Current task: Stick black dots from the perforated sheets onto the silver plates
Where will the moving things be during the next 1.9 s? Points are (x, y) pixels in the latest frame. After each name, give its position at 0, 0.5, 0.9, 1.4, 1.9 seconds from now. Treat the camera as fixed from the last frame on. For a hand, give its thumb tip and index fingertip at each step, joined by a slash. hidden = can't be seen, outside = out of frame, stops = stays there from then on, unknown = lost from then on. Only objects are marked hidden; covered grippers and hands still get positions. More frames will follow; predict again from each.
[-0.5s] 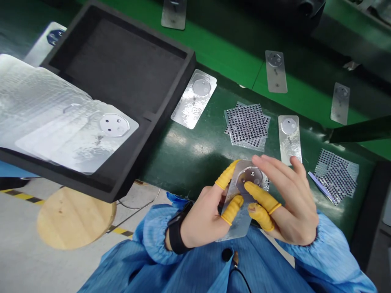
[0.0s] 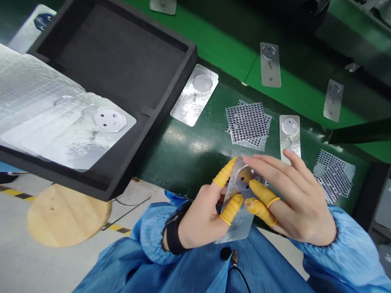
silver plate with round camera ring: (238, 201) (238, 205) (246, 200) (237, 209) (236, 225)
left hand: (252, 208)/(254, 170) (254, 210)/(253, 177) (253, 194)/(246, 162) (261, 186)/(246, 187) (251, 199)/(241, 185)
right hand: (256, 193)/(262, 207) (247, 199)/(240, 188) (257, 183)/(269, 156) (241, 185)/(256, 157) (236, 194)/(249, 163)

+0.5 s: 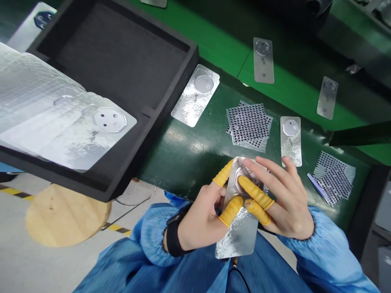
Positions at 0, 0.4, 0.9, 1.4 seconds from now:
silver plate with round camera ring: (239, 208) (248, 203) (238, 211) (237, 228)
left hand: (255, 213)/(254, 179) (255, 197)/(248, 164) (263, 189)/(248, 189) (253, 203)/(243, 187)
right hand: (249, 202)/(241, 190) (259, 185)/(272, 159) (242, 187)/(258, 159) (238, 197)/(252, 166)

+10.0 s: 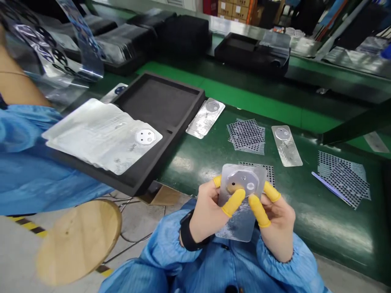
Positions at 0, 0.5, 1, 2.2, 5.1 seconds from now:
silver plate with round camera ring: (240, 203) (240, 204) (227, 204) (256, 205) hidden
perforated sheet of black dots: (263, 175) (263, 175) (263, 175) (266, 190) hidden
left hand: (249, 195)/(248, 188) (247, 185)/(250, 187) (220, 177)/(225, 192) (263, 194)/(258, 191) unknown
right hand: (249, 196)/(254, 177) (246, 197)/(248, 180) (235, 199)/(233, 184) (267, 201)/(262, 193) unknown

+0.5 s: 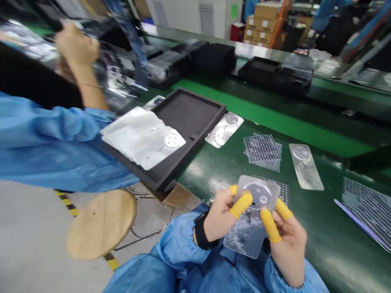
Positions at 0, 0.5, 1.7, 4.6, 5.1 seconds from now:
silver plate with round camera ring: (252, 216) (237, 215) (266, 222) hidden hidden
perforated sheet of black dots: (279, 194) (279, 194) (278, 208) hidden hidden
left hand: (260, 197)/(263, 201) (236, 186)/(237, 202) (275, 211)/(270, 208) unknown
right hand: (258, 211)/(261, 195) (245, 212)/(245, 196) (279, 220)/(275, 210) unknown

